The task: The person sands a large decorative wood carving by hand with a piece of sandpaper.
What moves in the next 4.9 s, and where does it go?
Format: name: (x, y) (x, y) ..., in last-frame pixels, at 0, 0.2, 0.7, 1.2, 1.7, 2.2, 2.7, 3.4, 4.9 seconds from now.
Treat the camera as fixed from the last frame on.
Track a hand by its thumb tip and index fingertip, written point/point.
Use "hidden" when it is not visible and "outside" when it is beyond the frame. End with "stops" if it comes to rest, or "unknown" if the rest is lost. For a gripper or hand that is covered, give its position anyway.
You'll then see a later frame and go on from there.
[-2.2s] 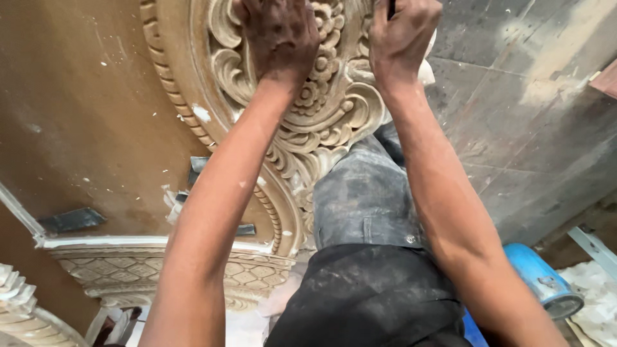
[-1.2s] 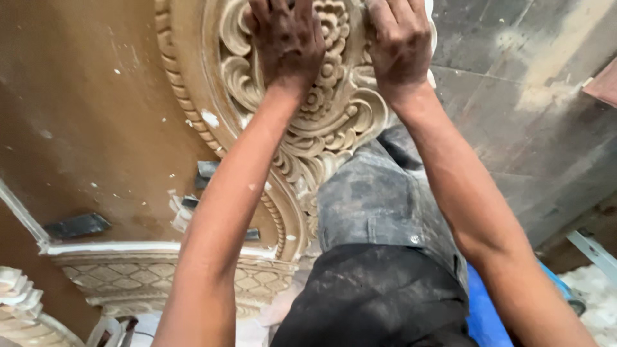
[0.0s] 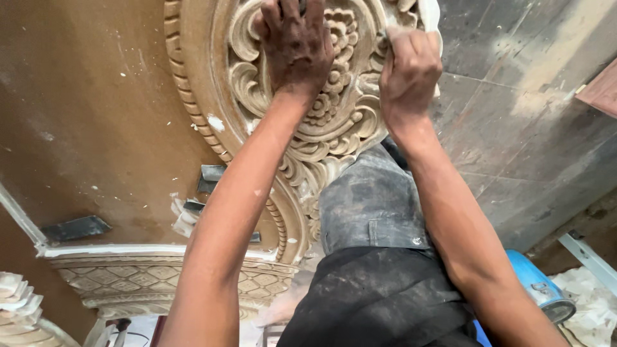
folded dark sandpaper piece: (390, 32) (384, 18) (389, 30) (384, 9) (435, 43) (414, 54) (398, 46) (390, 13) (389, 15)
left hand: (318, 18)/outside (318, 16)/outside (316, 11)/outside (317, 19)/outside (318, 15)/outside (319, 19)/outside (315, 17)/outside (316, 9)/outside (313, 3)/outside
right hand: (396, 37)/(389, 27) (396, 32)/(390, 18) (393, 31)/(390, 19) (389, 13)/(388, 8) (442, 36)/(444, 35) (408, 54)/(418, 59) (390, 42)/(399, 28) (387, 22)/(389, 11) (392, 33)/(389, 17)

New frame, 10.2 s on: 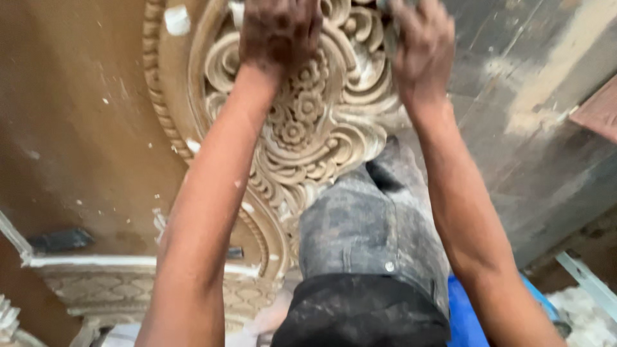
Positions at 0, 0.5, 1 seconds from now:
folded dark sandpaper piece: (384, 6) (392, 10) (400, 13)

